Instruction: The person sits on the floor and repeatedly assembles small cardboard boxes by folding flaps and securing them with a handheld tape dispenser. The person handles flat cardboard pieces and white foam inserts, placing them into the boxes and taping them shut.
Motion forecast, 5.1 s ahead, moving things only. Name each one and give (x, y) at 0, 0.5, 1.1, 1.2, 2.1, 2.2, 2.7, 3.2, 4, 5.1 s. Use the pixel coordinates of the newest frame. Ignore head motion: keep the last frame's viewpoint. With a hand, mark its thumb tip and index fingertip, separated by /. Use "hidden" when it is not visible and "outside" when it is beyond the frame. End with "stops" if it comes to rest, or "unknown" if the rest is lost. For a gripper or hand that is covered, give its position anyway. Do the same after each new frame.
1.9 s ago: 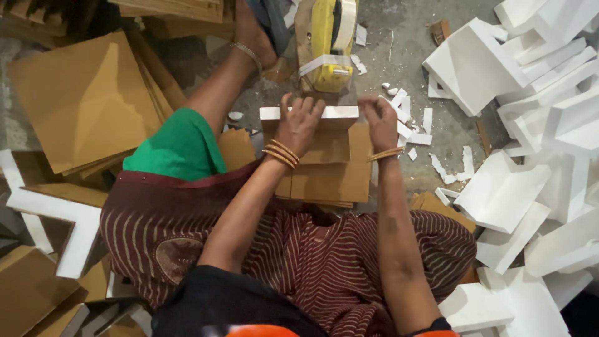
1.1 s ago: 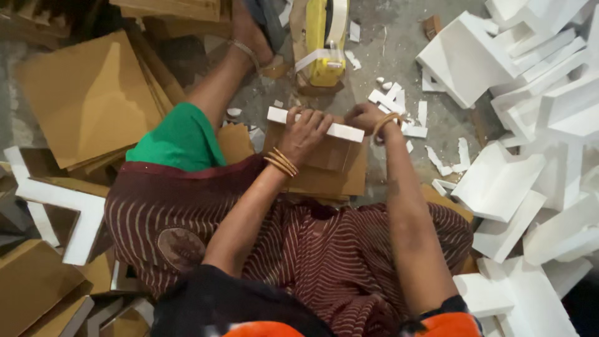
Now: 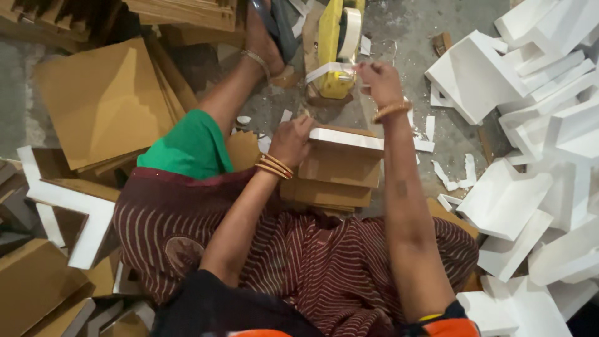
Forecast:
white foam corner piece with cardboard cover: (343, 153) (361, 143) (367, 135) (368, 135) (352, 162) (352, 162) (360, 167) (358, 166) (376, 95) hidden
small stack of cardboard pieces: (326, 190) (326, 190) (326, 190) (326, 190) (326, 190) (326, 190) (326, 190) (326, 190) (326, 190) (326, 166)
left hand: (306, 139)/(311, 126) (324, 133)/(329, 118) (345, 131)/(333, 119) (340, 134)/(333, 117) (318, 149)/(327, 131) (318, 153)/(324, 132) (325, 152)/(328, 136) (342, 157)/(348, 126) (323, 165)/(314, 143) (308, 161)/(292, 132)
right hand: (357, 68)/(356, 69) (350, 145)/(349, 141) (342, 141)/(342, 136) (341, 142)/(343, 137) (342, 132)/(344, 131) (345, 136)/(347, 135) (364, 142)/(370, 131) (366, 168)/(370, 145) (403, 153)/(410, 151) (345, 177)/(363, 152)

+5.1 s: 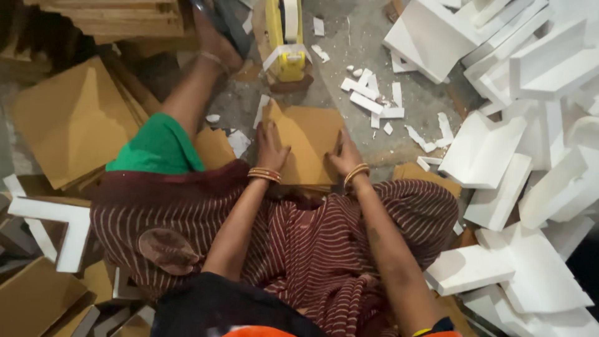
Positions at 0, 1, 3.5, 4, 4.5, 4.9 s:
small stack of cardboard pieces: (304, 145) (323, 120) stops
bunch of creased cardboard sheets: outside outside hidden outside (412, 181) (407, 223)
left hand: (291, 146)/(270, 120) (217, 102)/(216, 86) (229, 91)/(216, 82) (218, 97)/(213, 92) (303, 135)/(310, 135) (323, 164)/(324, 160)
right hand: (328, 155)/(341, 127) (349, 38)/(345, 42) unknown

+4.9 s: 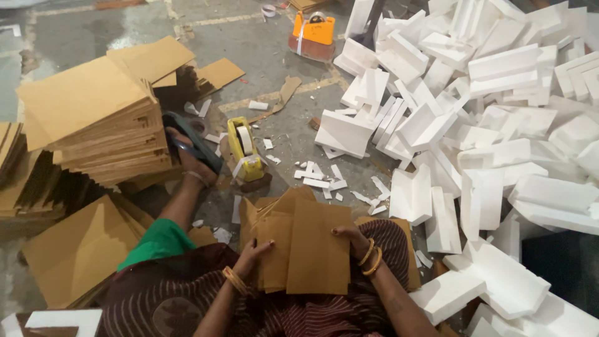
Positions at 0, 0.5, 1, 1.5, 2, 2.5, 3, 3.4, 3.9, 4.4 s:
bunch of creased cardboard sheets: (304, 245) (314, 248) (316, 244) (319, 245) (321, 251) (320, 256) (316, 256) (307, 254) (312, 253) (313, 253)
left hand: (270, 241)/(273, 240) (291, 244)/(295, 242) (296, 241)/(299, 239) (295, 241)/(298, 239) (299, 247)/(298, 247) (296, 250)/(296, 248) (284, 254)/(285, 253) (282, 249)/(284, 249) (281, 245)/(284, 245) (280, 245)/(283, 243)
right hand: (335, 230)/(329, 229) (343, 232)/(339, 224) (344, 227)/(347, 219) (351, 224)/(353, 215) (347, 231)/(352, 217) (338, 236)/(350, 217) (331, 240)/(345, 217) (329, 246)/(334, 224) (337, 248)/(333, 234) (339, 248)/(331, 237)

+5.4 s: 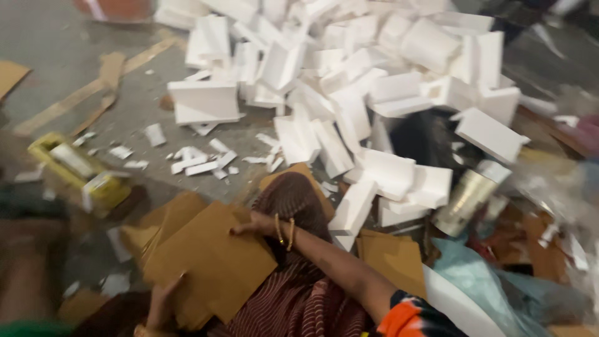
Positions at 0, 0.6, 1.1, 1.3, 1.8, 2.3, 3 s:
right hand: (235, 232)/(227, 222) (224, 224)/(222, 221) (223, 228)/(221, 225) (223, 228)/(222, 227) (221, 230)/(222, 229) stops

